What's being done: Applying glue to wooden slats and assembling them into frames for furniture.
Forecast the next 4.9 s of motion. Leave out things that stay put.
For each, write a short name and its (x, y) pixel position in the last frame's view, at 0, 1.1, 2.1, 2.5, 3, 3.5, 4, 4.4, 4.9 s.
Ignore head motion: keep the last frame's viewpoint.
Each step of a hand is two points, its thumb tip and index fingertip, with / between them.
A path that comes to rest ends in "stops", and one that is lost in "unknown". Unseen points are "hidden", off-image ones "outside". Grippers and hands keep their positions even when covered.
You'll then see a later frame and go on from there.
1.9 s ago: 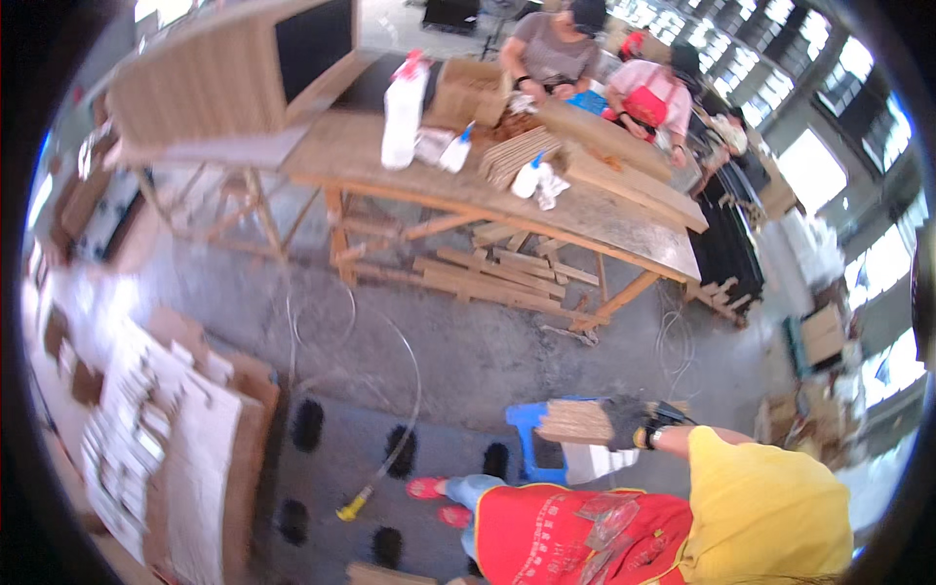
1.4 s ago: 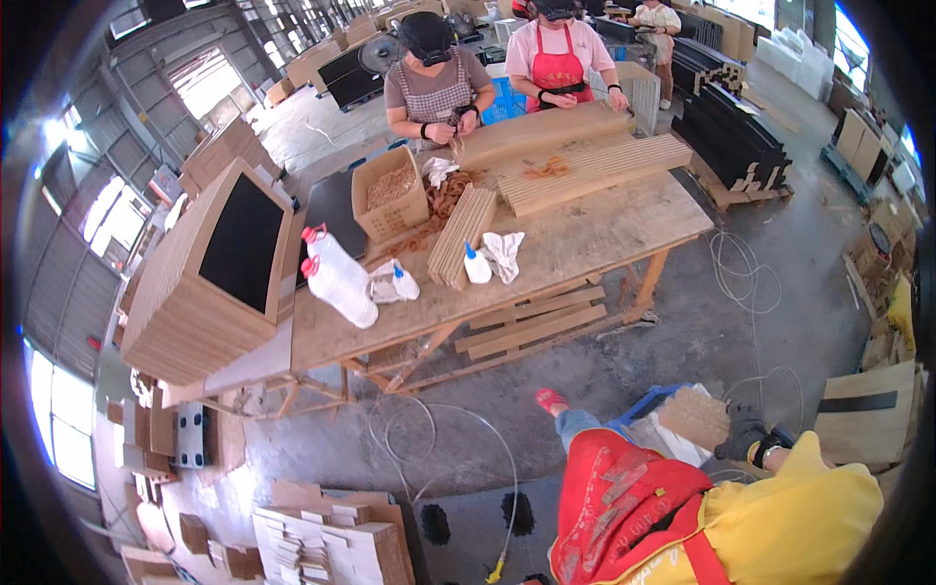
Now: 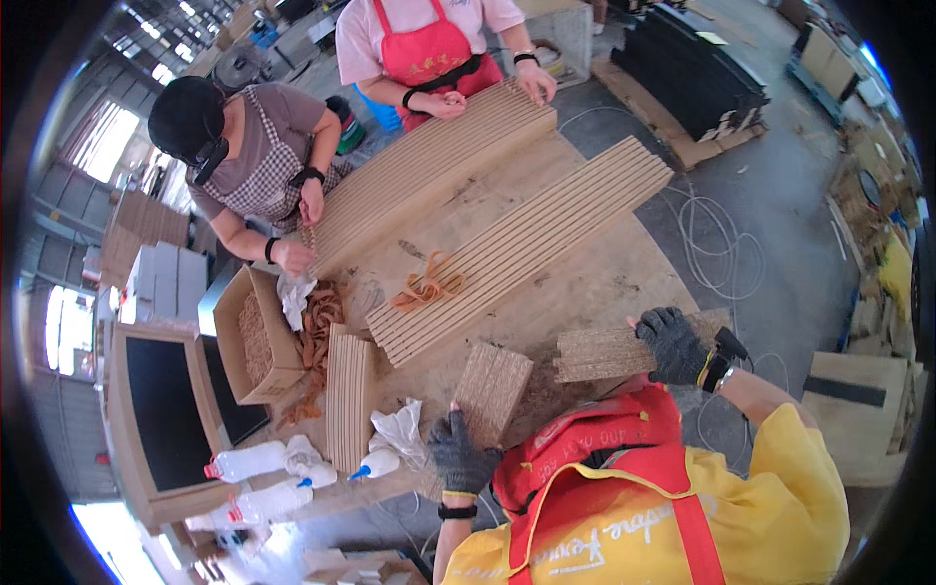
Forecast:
bundle of short grooved wooden slats: (632, 348) (592, 348) (560, 311) (553, 301) stops
bundle of short grooved wooden slats: (490, 392) (430, 445) (430, 445) (430, 445) (450, 443) (459, 424) (485, 464) (505, 475) (595, 412)
left hand: (494, 449)/(451, 406) (552, 414)/(490, 392) (481, 349)/(490, 360) (452, 373)/(472, 376) (490, 471)/(426, 477) (492, 481)/(433, 472) (476, 518)/(433, 498) (487, 540)/(444, 494) (538, 440)/(548, 431)
right hand: (650, 375)/(634, 319) (674, 335)/(662, 272) (618, 258)/(622, 279) (627, 238)/(622, 259) (614, 338)/(618, 347) (461, 416)/(424, 388) (491, 416)/(447, 402) (539, 447)/(482, 405) (659, 332)/(654, 345)

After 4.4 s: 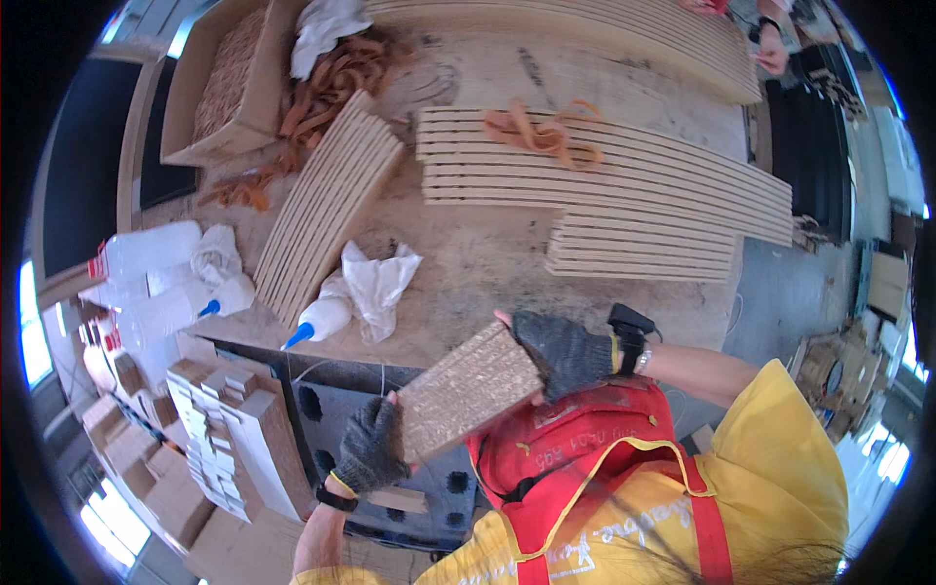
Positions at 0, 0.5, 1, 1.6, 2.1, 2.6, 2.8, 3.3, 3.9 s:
bundle of short grooved wooden slats: (643, 244) (643, 244) (643, 244) (643, 244) (643, 244) (639, 248) (631, 244) (623, 250) (623, 250)
bundle of short grooved wooden slats: (465, 392) (594, 385) (603, 332) (620, 321) (617, 318) (628, 312) (621, 311) stops
left hand: (412, 458)/(391, 392) (557, 405)/(550, 381) (422, 261)/(416, 252) (465, 317)/(488, 306) (498, 321)/(512, 330) (522, 249)/(512, 222) (514, 251)/(500, 223) (454, 295)/(443, 259) (421, 382)/(449, 303)
right hand: (537, 397)/(502, 312) (697, 360)/(677, 359) (703, 308)/(676, 326) (726, 301)/(693, 321) (724, 299)/(701, 311) (721, 262)/(718, 239) (710, 260)/(708, 237) (722, 298)/(712, 271) (718, 307)/(716, 281)

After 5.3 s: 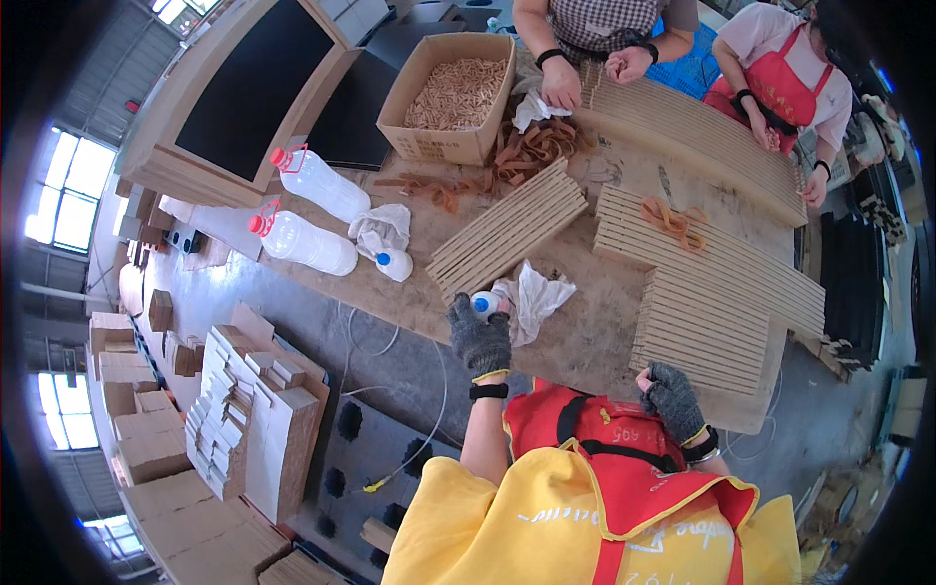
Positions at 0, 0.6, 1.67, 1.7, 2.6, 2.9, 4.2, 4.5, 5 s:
white glue bottle with blue nozzle: (487, 304) (555, 338) (740, 315) (740, 311) (714, 277) (713, 279) (729, 283) (736, 289) (756, 302)
left hand: (502, 305)/(462, 297) (545, 355)/(535, 323) (602, 298)/(585, 276) (602, 300)/(585, 278) (603, 302)/(587, 278) (601, 301)/(587, 277) (599, 302)/(583, 277) (595, 302)/(579, 276) (590, 300)/(571, 277)
right hand: (642, 381)/(642, 387) (621, 355)/(600, 350) (737, 315)/(759, 308) (735, 314)/(758, 306) (711, 280)/(731, 274) (709, 282)/(727, 277) (725, 284)/(741, 281) (733, 291)/(749, 288) (753, 303)/(766, 301)

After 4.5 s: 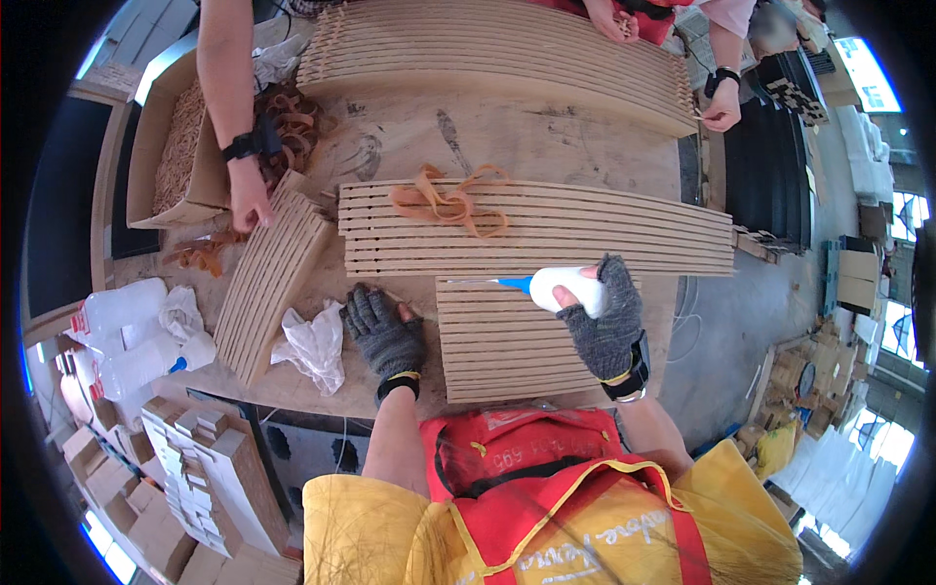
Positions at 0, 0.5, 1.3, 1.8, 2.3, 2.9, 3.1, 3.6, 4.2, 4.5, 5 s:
white glue bottle with blue nozzle: (563, 290) (606, 293) (660, 295) (686, 297) (688, 296) (583, 302) (544, 304) (523, 297) (527, 303) (562, 304) (612, 302)
left hand: (401, 309)/(371, 288) (395, 309)/(365, 291) (388, 312)/(361, 289) (386, 310)/(359, 290) (392, 304)/(363, 284) (425, 285)/(418, 276) (439, 283)/(433, 278) (438, 284)/(433, 278) (434, 284)/(426, 275) (432, 283)/(421, 274) (429, 282)/(418, 272)
right hand: (560, 291)/(590, 278) (603, 292)/(627, 282) (660, 296)/(681, 286) (685, 296)/(704, 287) (707, 292)/(710, 286) (606, 297)/(611, 288) (561, 293)/(572, 291) (528, 291)/(551, 281) (529, 298)/(554, 285) (562, 300)/(586, 288) (616, 297)/(637, 284)

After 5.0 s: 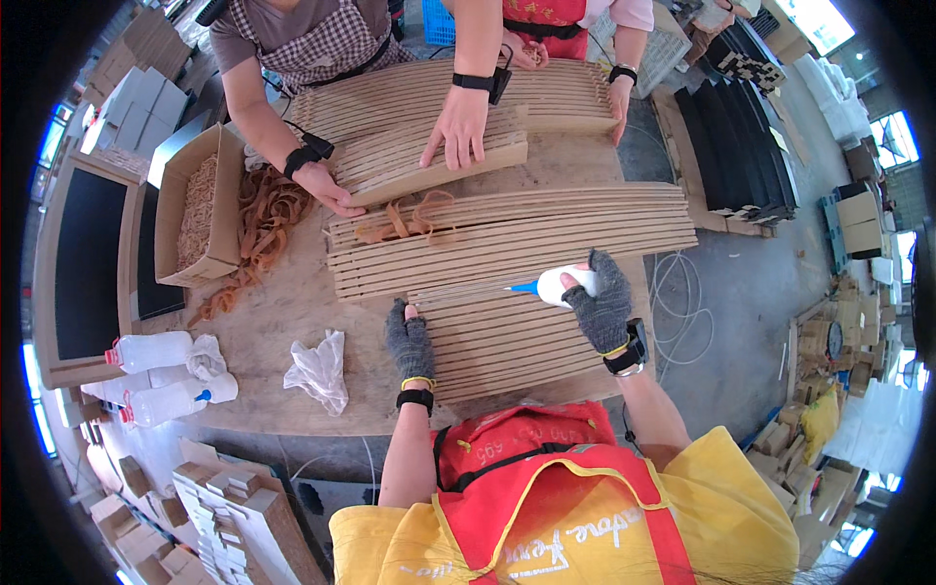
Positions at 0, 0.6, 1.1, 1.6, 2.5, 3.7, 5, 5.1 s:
white glue bottle with blue nozzle: (563, 285) (613, 276) (641, 273) (660, 275) (491, 300) (529, 301) (642, 281) (642, 281)
right hand: (564, 279)/(583, 264) (615, 268)/(632, 252) (644, 265)/(660, 251) (677, 267)/(674, 260) (495, 284)/(512, 281) (530, 291)/(547, 278) (645, 272)/(659, 260) (647, 270)/(662, 261)

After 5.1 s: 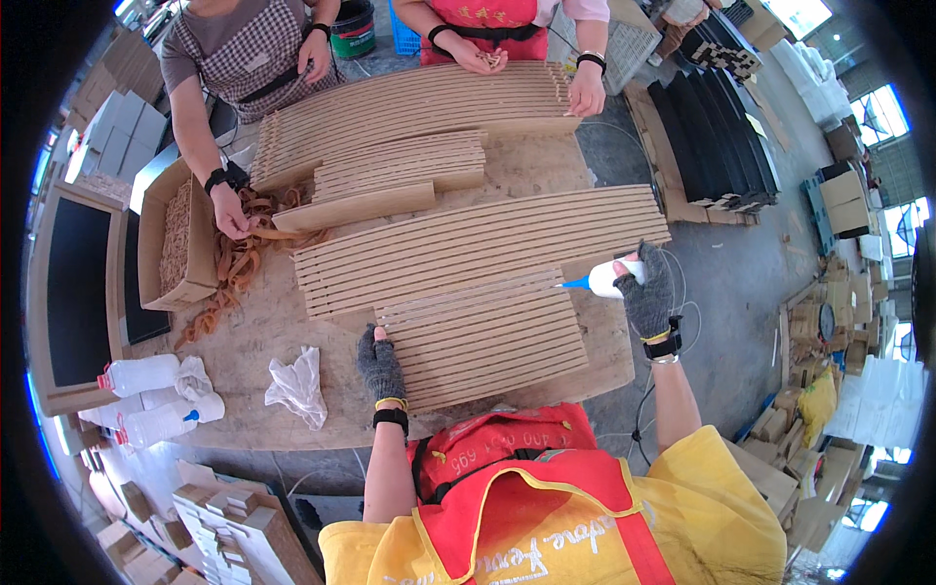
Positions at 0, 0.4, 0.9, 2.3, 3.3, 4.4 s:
white glue bottle with blue nozzle: (611, 279) (623, 275) (600, 286) (440, 324) (553, 304) (626, 282)
right hand: (616, 268)/(631, 257) (636, 260)/(640, 256) (617, 272)/(606, 266) (431, 321)/(446, 307) (554, 290)/(569, 284) (638, 264)/(645, 261)

